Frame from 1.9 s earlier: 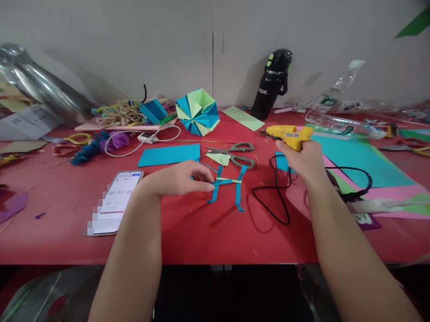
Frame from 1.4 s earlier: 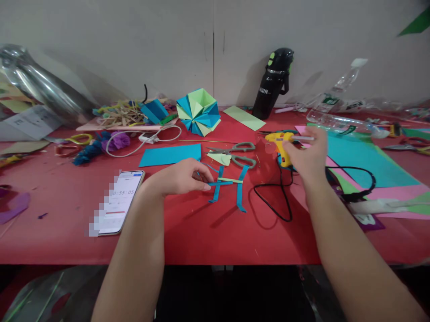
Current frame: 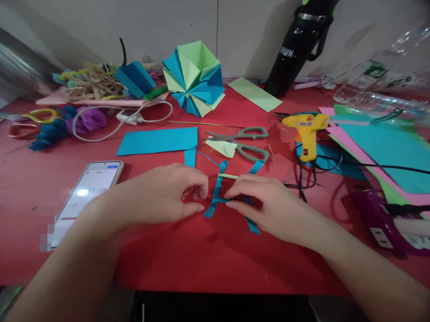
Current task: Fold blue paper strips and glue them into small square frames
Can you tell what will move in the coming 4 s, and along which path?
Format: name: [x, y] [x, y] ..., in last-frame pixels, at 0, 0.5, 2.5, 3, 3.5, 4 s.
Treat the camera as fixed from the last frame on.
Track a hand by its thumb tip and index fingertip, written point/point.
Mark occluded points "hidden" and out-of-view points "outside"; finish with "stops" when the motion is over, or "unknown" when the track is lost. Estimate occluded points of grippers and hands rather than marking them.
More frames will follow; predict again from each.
yellow hot glue gun: [307, 131] [307, 131] [307, 131] [313, 133] [313, 123] [346, 123]
blue paper frame with green crossbar: [232, 190] [232, 190] [235, 193] [235, 192] [232, 188] [230, 179]
folded blue paper strip: [227, 202] [225, 204] [233, 208] [234, 207] [232, 202] [232, 193]
left hand: [198, 207]/[202, 205] [201, 204]/[203, 207] [217, 204]/[215, 202] [217, 204]/[216, 203] [218, 201]/[213, 201] [216, 192]/[217, 193]
right hand: [230, 203]/[227, 205] [230, 205]/[225, 211] [349, 115]/[350, 113] [309, 144]/[329, 162] [313, 137]/[316, 145] [308, 150]/[317, 147]

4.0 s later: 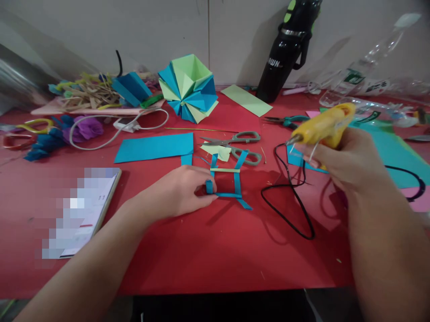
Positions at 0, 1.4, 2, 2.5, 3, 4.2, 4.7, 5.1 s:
yellow hot glue gun: [326, 128] [269, 171] [271, 171] [308, 148] [313, 123] [289, 132] stops
right hand: [295, 153]/[304, 149] [275, 182]/[286, 181] [276, 182]/[287, 181] [288, 167]/[315, 163] [300, 138]/[309, 126] [284, 147]/[297, 143] [240, 192]/[241, 196] [240, 193]/[240, 199]

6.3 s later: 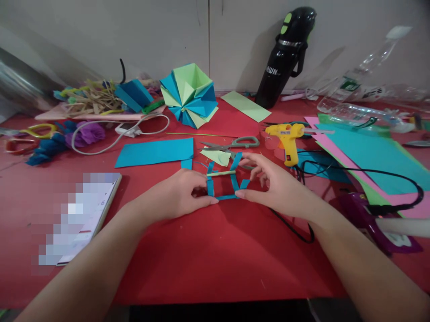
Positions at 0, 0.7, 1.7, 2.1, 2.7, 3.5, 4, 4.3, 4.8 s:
blue paper frame with green crossbar: [222, 183] [223, 184] [224, 185] [224, 186] [210, 190] [214, 195] [214, 197] [218, 190] [220, 188]
folded blue paper strip: [226, 198] [224, 199] [225, 200] [224, 200] [201, 201] [196, 203] [198, 196] hidden hidden
left hand: [217, 200]/[201, 202] [213, 196]/[206, 159] [216, 189]/[215, 170] [216, 188]/[220, 169] [210, 177]/[214, 163] [219, 177]/[221, 166] [198, 217]/[200, 202] [216, 208]/[215, 204] [219, 209]/[216, 205]
right hand: [237, 194]/[239, 158] [234, 191]/[234, 171] [236, 181]/[231, 171] [236, 179]/[232, 173] [225, 205]/[225, 189] [232, 180]/[225, 175] [233, 222]/[228, 210] [226, 212]/[226, 205] [222, 210]/[228, 207]

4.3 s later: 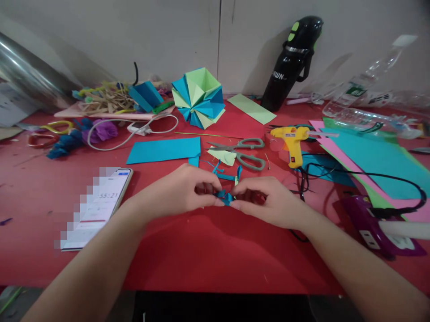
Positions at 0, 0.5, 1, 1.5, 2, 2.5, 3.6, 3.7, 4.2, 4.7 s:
blue paper frame with green crossbar: [225, 186] [227, 185] [226, 182] [230, 178] [232, 179] [235, 178] [233, 177] stops
left hand: [223, 203]/[222, 199] [225, 204]/[223, 201] [224, 203]/[224, 202] [226, 191]/[226, 194] [226, 180]/[233, 182] [227, 176]/[224, 178] [224, 174]/[221, 175] [224, 173]/[221, 175] [224, 172]/[221, 174] [224, 169]/[218, 171]
right hand: [232, 207]/[232, 202] [228, 205]/[234, 203] [228, 203]/[230, 201] [232, 191]/[228, 187] [237, 182]/[231, 182] [248, 181]/[245, 158] [244, 171]/[243, 164] [243, 170]/[242, 164] [243, 171]/[241, 165] [245, 169]/[242, 170]

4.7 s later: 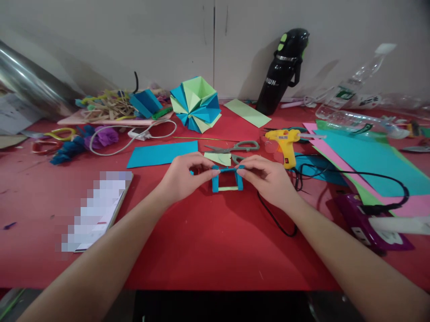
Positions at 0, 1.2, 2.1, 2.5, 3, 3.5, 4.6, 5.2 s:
blue paper frame with green crossbar: [227, 179] [226, 183] [229, 187] [229, 187] [219, 177] [203, 154] [205, 154] [198, 154]
gray-handled scissors: [236, 151] [236, 151] [236, 151] [236, 151] [236, 151] [236, 160] [250, 148] [250, 166]
left hand: [220, 171]/[214, 172] [219, 174]/[216, 176] [221, 178]/[216, 179] [220, 177]/[214, 180] [209, 172]/[205, 171] [196, 157]/[197, 159] [195, 150]/[191, 151] [190, 152]/[187, 153]
right hand: [239, 170]/[238, 171] [239, 176]/[238, 179] [241, 175]/[239, 172] [241, 176]/[239, 173] [256, 158]/[250, 146] [243, 167]/[245, 159] [259, 166]/[253, 156] [257, 177]/[252, 166]

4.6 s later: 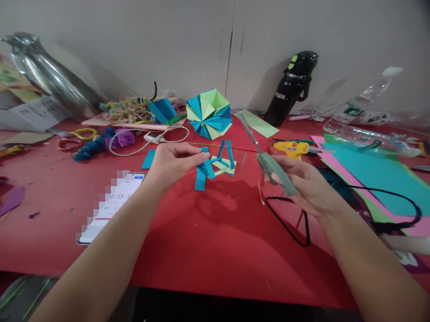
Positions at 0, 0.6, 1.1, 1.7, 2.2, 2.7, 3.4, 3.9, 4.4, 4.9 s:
blue paper frame with green crossbar: [218, 160] [211, 159] [215, 169] [220, 182] [227, 187] [228, 189] [228, 187] [219, 159] [216, 154] [218, 152]
gray-handled scissors: [263, 157] [262, 174] [286, 167] [263, 178] [255, 185] [256, 186] [273, 168] [267, 163] stops
left hand: [209, 156]/[205, 156] [205, 157]/[202, 158] [201, 164]/[196, 160] [211, 174]/[208, 173] [217, 181]/[215, 180] [218, 182]/[216, 182] [220, 181]/[216, 181] [213, 159]/[209, 163] [209, 153]/[206, 156] [203, 145]/[192, 156]
right hand: [269, 174]/[264, 165] [267, 185]/[261, 174] [274, 183]/[285, 173] [262, 189]/[272, 185] [262, 194]/[266, 191] [262, 194]/[265, 193] [262, 177]/[279, 181] [269, 174]/[272, 170] [259, 190]/[255, 193] [253, 183]/[252, 186]

